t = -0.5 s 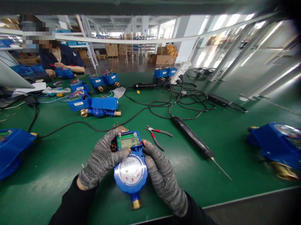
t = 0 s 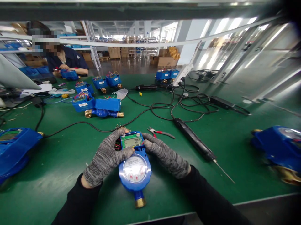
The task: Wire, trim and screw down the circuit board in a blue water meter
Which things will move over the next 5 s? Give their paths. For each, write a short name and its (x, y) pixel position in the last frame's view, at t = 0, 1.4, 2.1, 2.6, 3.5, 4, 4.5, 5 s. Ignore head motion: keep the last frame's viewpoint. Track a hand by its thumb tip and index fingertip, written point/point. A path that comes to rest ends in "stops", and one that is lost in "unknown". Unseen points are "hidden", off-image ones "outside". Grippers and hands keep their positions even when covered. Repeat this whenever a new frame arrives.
left hand: (135, 148)/(129, 131) (130, 152)/(128, 131) (129, 152)/(129, 131) (121, 153)/(120, 132) (110, 147)/(112, 140) (125, 150)/(128, 143) (125, 150)/(128, 143) (128, 152)/(135, 144)
right hand: (145, 143)/(138, 132) (143, 158)/(132, 149) (133, 146)/(134, 147) (132, 147)/(127, 132) (132, 147)/(128, 132) (131, 150)/(128, 131) (147, 142)/(140, 131) (141, 143)/(138, 131)

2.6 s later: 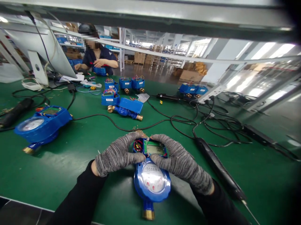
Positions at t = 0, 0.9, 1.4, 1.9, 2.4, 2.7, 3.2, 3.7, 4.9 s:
blue water meter: (151, 174) (152, 173) (153, 174) (155, 174) (157, 174) (157, 173) (158, 176) (157, 166) (157, 158)
black electric screwdriver: (220, 168) (220, 168) (220, 168) (220, 168) (220, 168) (220, 168) (235, 164) hidden (180, 103)
left hand: (146, 157)/(146, 135) (135, 147)/(138, 140) (149, 155)/(154, 149) (149, 154)/(154, 148) (153, 157)/(162, 152) (151, 158)/(158, 154) (150, 161)/(159, 154) (150, 163)/(157, 150) (153, 160)/(157, 150)
right hand: (154, 154)/(152, 137) (154, 154)/(152, 138) (152, 157)/(153, 137) (172, 154)/(166, 140) (166, 152)/(163, 140) (180, 147)/(179, 136) (225, 150)/(222, 149) unknown

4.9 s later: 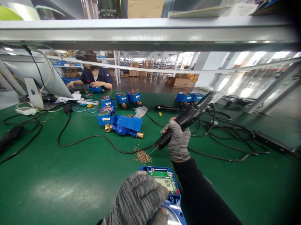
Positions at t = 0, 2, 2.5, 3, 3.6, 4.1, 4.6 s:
blue water meter: (167, 206) (166, 221) (166, 223) (167, 224) (160, 213) stops
black electric screwdriver: (182, 122) (285, 164) hidden (212, 131) (192, 120) (170, 124) (205, 133)
left hand: (162, 209)/(166, 191) (155, 198)/(159, 182) (154, 199)/(161, 187) (154, 199)/(161, 187) (129, 171)/(128, 157) (119, 152)/(118, 145) (134, 161)/(134, 156)

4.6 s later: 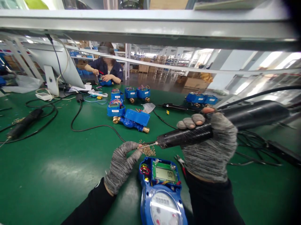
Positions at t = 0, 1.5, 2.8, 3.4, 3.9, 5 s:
blue water meter: (161, 198) (168, 200) (166, 203) (163, 206) (165, 209) (164, 211)
green circuit board with LCD: (165, 173) (172, 173) (167, 173) (163, 174) (165, 175) (166, 175)
black electric screwdriver: (219, 127) (235, 140) hidden (244, 192) stops
left hand: (141, 151)/(141, 146) (163, 189)/(159, 161) (154, 190)/(157, 161) (153, 167)/(151, 167) (140, 173)/(138, 169) (146, 169)/(148, 166)
right hand: (217, 114)/(209, 111) (247, 120)/(243, 114) unknown

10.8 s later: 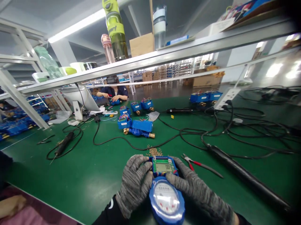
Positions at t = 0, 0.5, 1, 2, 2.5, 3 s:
green circuit board with LCD: (164, 166) (164, 166) (164, 167) (166, 168) (167, 170) (169, 170)
left hand: (149, 171)/(152, 164) (150, 173)/(153, 163) (151, 166)/(154, 163) (172, 217)/(146, 181) (171, 217)/(145, 180) (170, 215)/(147, 182)
right hand: (167, 173)/(163, 157) (167, 173)/(164, 158) (169, 174)/(165, 158) (187, 173)/(177, 166) (187, 173)/(176, 166) (182, 174)/(175, 167)

